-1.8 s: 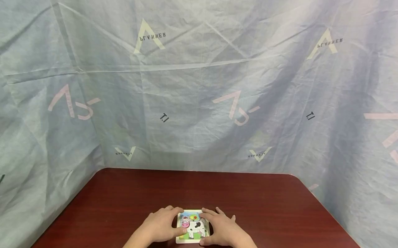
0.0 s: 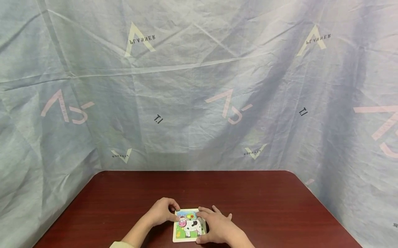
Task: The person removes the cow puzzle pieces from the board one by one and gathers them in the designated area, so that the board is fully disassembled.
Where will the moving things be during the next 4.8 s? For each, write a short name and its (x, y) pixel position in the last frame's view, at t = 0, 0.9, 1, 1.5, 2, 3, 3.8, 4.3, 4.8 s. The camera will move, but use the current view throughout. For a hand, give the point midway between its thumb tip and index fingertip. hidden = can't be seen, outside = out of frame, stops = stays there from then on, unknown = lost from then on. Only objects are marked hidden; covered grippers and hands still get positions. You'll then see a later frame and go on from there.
blue sky corner puzzle piece with pink patch: (181, 214) (182, 213) (182, 213) (178, 212) (166, 214) (135, 217) (128, 219) (128, 219) hidden
left hand: (181, 216) (180, 213) (180, 212) (177, 210) (166, 211) (135, 214) (128, 215) (131, 214) (150, 214)

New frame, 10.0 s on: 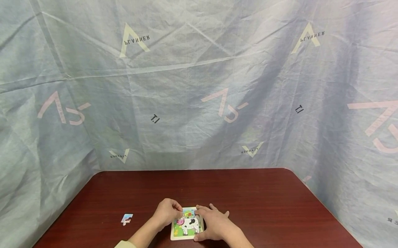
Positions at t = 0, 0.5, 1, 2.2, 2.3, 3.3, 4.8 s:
sky edge puzzle piece with yellow and green patch: (188, 214) (188, 213) (188, 213) (186, 210) (185, 210) (167, 212) (145, 219)
left hand: (183, 214) (183, 214) (184, 214) (182, 213) (181, 212) (163, 214) (142, 217)

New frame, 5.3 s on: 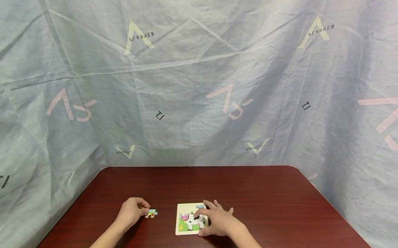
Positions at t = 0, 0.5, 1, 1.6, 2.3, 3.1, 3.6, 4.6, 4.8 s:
left hand: (152, 210) (174, 209) (190, 209) (196, 209) (198, 209) (197, 210) (198, 209) (200, 206) (199, 205)

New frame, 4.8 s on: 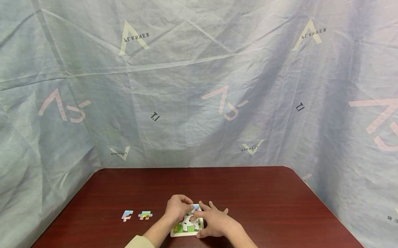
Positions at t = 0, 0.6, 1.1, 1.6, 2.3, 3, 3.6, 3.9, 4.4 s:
blue sky corner puzzle piece: (195, 208) (187, 206) (178, 208) (167, 211) (161, 214) (161, 215) hidden hidden hidden
left hand: (195, 206) (187, 203) (178, 205) (167, 208) (161, 211) (164, 211) (178, 218) stops

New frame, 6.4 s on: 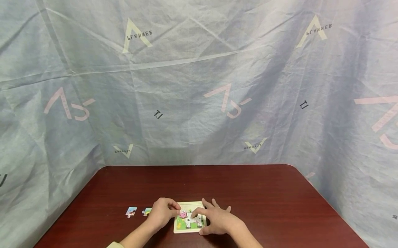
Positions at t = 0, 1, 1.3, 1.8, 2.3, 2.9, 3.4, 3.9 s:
pink cow face puzzle piece: (183, 214) (183, 216) (183, 217) (182, 213) (179, 212) (164, 215) (147, 219) (133, 223)
left hand: (182, 212) (183, 216) (182, 218) (182, 212) (178, 209) (163, 212) (147, 216) (134, 219)

